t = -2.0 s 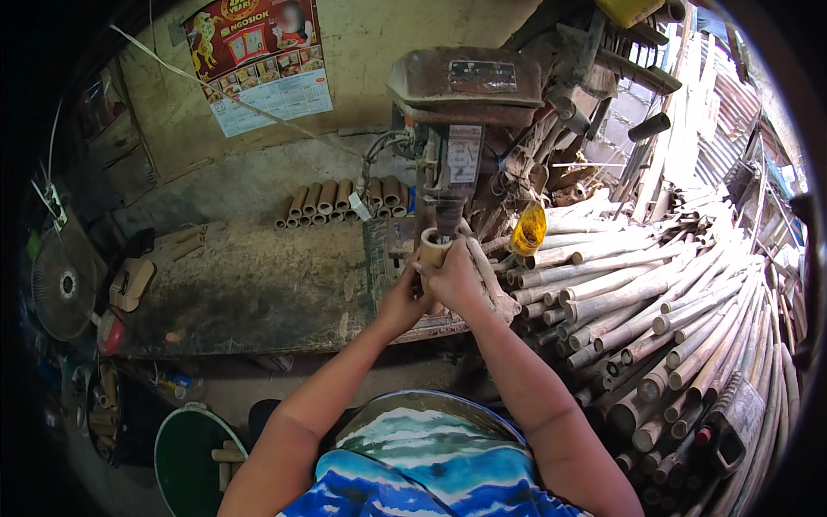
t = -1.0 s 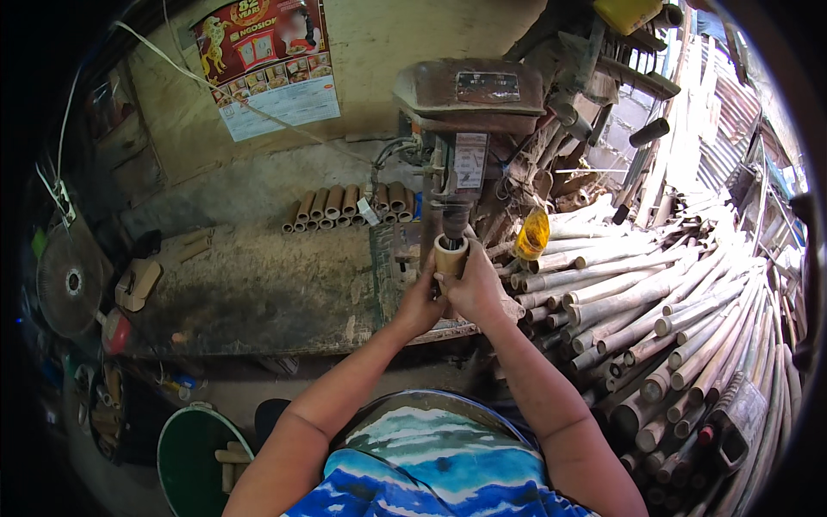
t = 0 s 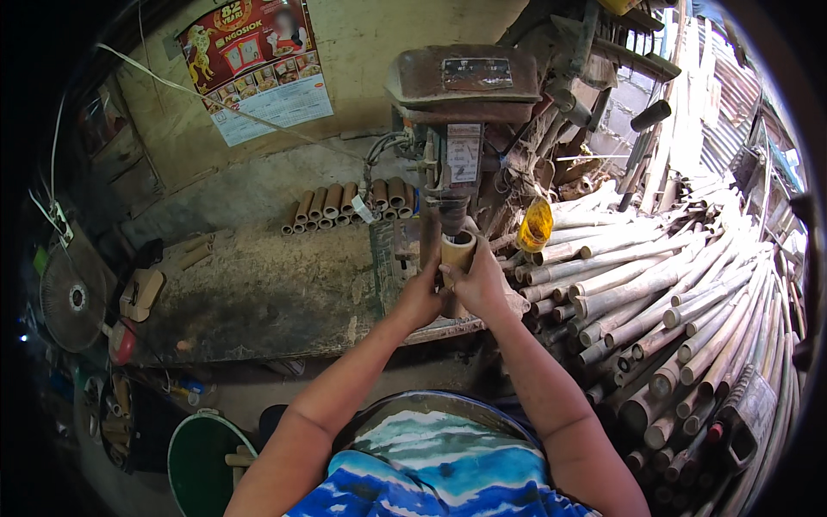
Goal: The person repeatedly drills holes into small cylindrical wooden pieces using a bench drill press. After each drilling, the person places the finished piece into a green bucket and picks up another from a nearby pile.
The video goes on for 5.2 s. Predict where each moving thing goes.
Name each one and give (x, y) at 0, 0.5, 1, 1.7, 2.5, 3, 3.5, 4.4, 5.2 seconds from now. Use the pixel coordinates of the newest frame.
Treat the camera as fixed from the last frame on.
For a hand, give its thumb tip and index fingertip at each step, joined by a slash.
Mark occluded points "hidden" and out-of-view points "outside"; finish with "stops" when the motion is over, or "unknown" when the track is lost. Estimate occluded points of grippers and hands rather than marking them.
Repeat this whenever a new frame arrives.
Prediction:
short hollow bamboo tube: (456, 262) (437, 258) (450, 252) (440, 260) (453, 271) (441, 264) (454, 279) (453, 279) (468, 334)
left hand: (446, 291)/(437, 242) (433, 289)/(417, 243) (443, 275)/(431, 233) (436, 288)/(420, 243) (445, 295)/(434, 251) (436, 283)/(424, 242) (445, 301)/(438, 261) (447, 295)/(442, 256) (465, 352)/(482, 325)
right hand: (446, 268)/(467, 238) (436, 264)/(453, 233) (445, 254)/(461, 226) (440, 268)/(455, 235) (452, 279)/(470, 242) (435, 272)/(455, 238) (451, 282)/(464, 257) (445, 283)/(462, 255) (470, 310)/(458, 317)

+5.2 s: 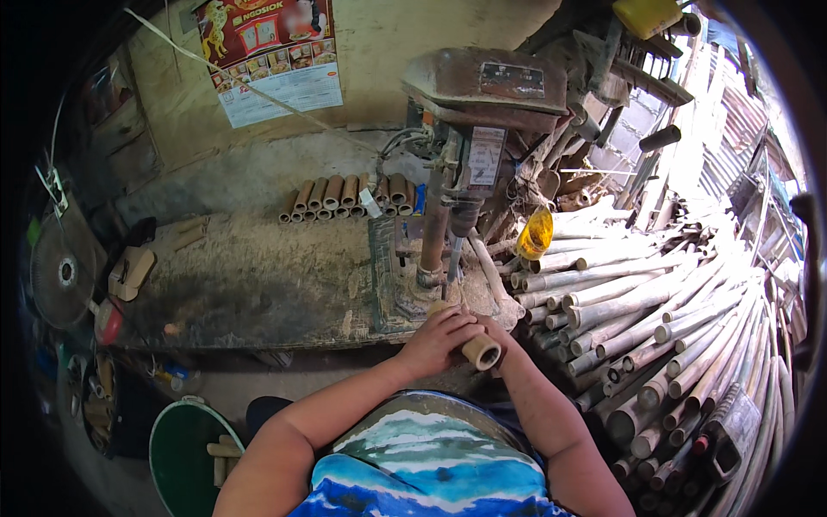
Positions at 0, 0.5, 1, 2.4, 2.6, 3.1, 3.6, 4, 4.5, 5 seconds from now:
short hollow bamboo tube: (465, 336) (452, 302) (448, 283) (460, 279) (455, 283) (448, 280) (446, 268) (456, 263) (457, 275) (450, 272)
left hand: (461, 353)/(481, 328) (467, 306)/(450, 271) (458, 288)/(440, 253) (470, 286)/(450, 248) (463, 287)/(448, 255) (456, 284)/(439, 250) (451, 270)/(434, 238) (460, 262)/(444, 232) (462, 278)/(449, 245) (455, 275)/(442, 243)
right hand: (468, 313)/(454, 318) (453, 312)/(455, 280) (448, 291)/(449, 259) (461, 280)/(467, 252) (459, 288)/(463, 259) (449, 285)/(454, 257) (447, 275)/(451, 241) (457, 265)/(465, 240) (459, 279)/(465, 247) (455, 278)/(462, 240)

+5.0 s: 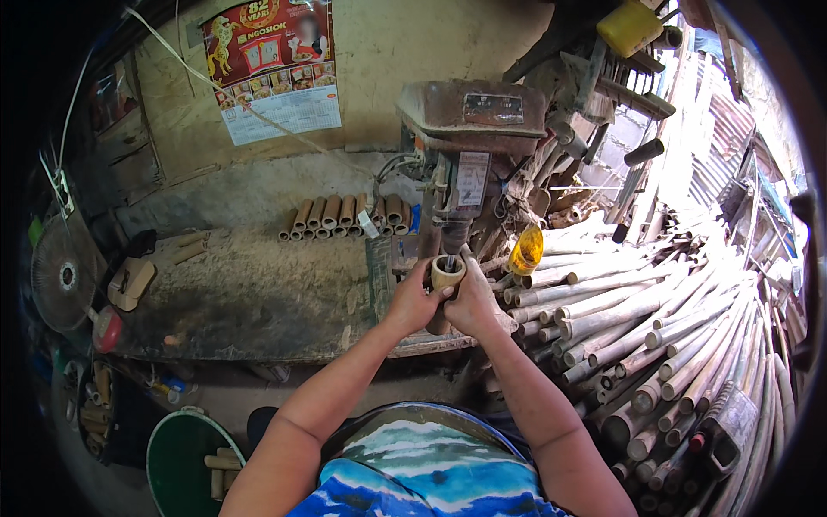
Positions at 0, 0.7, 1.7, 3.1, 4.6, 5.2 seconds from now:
right hand: (449, 293)/(456, 256) (444, 285)/(450, 258) (450, 301)/(458, 261) (449, 300)/(458, 272) (434, 286)/(447, 266) (446, 295)/(459, 273)

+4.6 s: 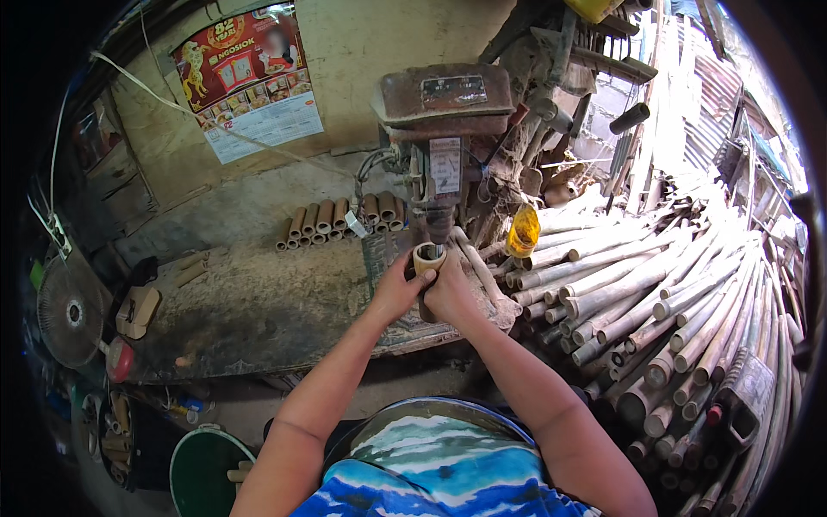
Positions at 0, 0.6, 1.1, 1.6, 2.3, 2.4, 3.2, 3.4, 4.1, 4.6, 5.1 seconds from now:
short hollow bamboo tube: (428, 275) (441, 283) (435, 285) (442, 281) (431, 287) (431, 286) (439, 291) (432, 288) (436, 264) (443, 273) (431, 265)
left hand: (430, 275)/(421, 248) (445, 282)/(437, 253) (437, 286)/(432, 257) (443, 285)/(435, 254) (434, 290)/(429, 257) (434, 290)/(428, 257) (437, 299)/(430, 264) (436, 294)/(425, 261) (438, 262)/(430, 234) (441, 275)/(436, 247) (430, 263)/(424, 233)
right hand: (428, 278)/(439, 256) (442, 286)/(452, 262) (434, 290)/(445, 269) (444, 287)/(451, 261) (432, 290)/(440, 269) (431, 290)/(440, 269) (439, 299)/(445, 273) (433, 296)/(440, 271) (434, 261)/(444, 236) (445, 278)/(454, 248) (431, 271)/(438, 244)

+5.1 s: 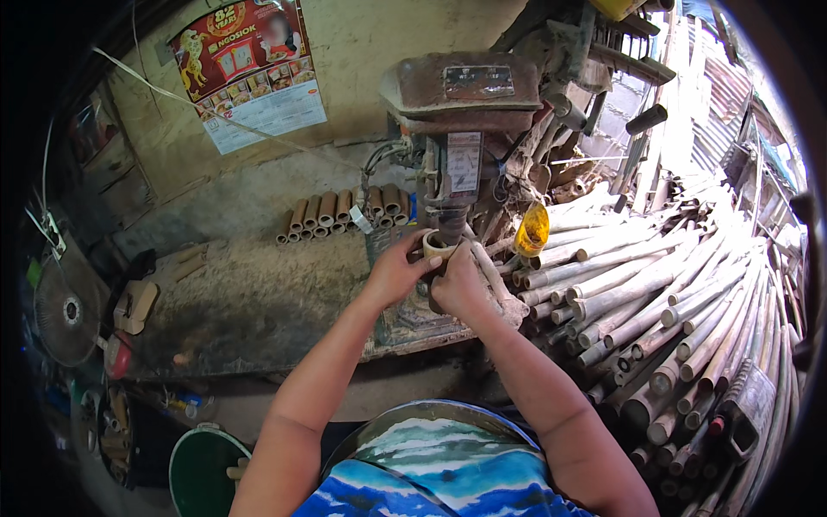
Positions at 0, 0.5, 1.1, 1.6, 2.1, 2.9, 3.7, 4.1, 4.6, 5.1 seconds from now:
short hollow bamboo tube: (439, 265) (448, 276) (444, 267) (438, 283) (453, 275) (453, 279) (455, 326) (457, 336) (446, 339) (450, 319)
left hand: (438, 263)/(432, 231) (450, 277)/(441, 240) (449, 266)/(441, 236) (444, 286)/(435, 251) (458, 272)/(444, 241) (457, 279)/(447, 249) (420, 346)/(413, 319) (424, 343)/(427, 329) (408, 335)/(410, 328) (459, 321)/(441, 299)
right hand: (439, 272)/(448, 243) (454, 283)/(458, 251) (445, 270)/(453, 240) (441, 293)/(447, 263) (452, 277)/(461, 248) (451, 285)/(463, 261) (446, 341)/(454, 310) (448, 362)/(457, 319) (456, 369)/(468, 320) (450, 334)/(456, 307)

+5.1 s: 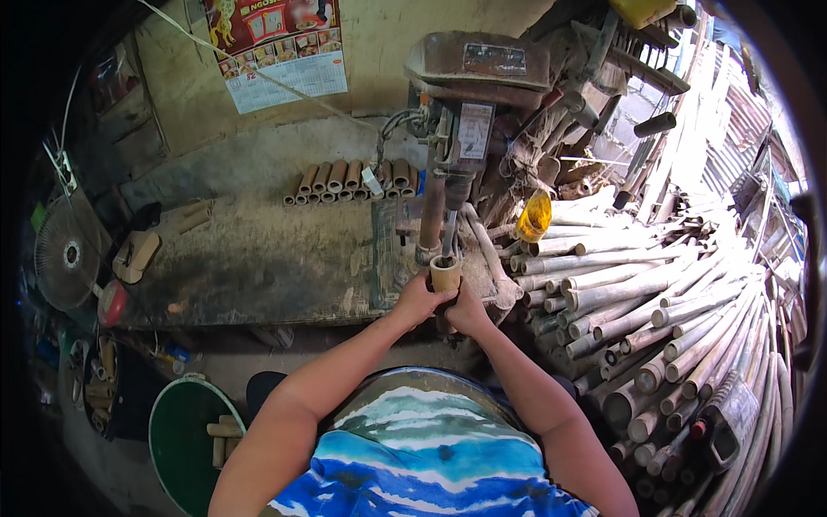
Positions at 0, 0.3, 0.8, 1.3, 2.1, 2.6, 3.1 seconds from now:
short hollow bamboo tube: (446, 290) (451, 255) (441, 248) (445, 259) (458, 238) (439, 242) (440, 293)
left hand: (454, 291)/(439, 268) (456, 267)/(442, 237) (444, 259)/(432, 220) (447, 269)/(436, 229) (461, 247)/(452, 211) (440, 253)/(434, 217) (443, 317)/(435, 270)
right hand: (444, 304)/(452, 279) (449, 266)/(461, 240) (438, 262)/(448, 237) (444, 275)/(456, 246) (462, 247)/(469, 220) (441, 255)/(453, 231) (433, 307)/(436, 282)

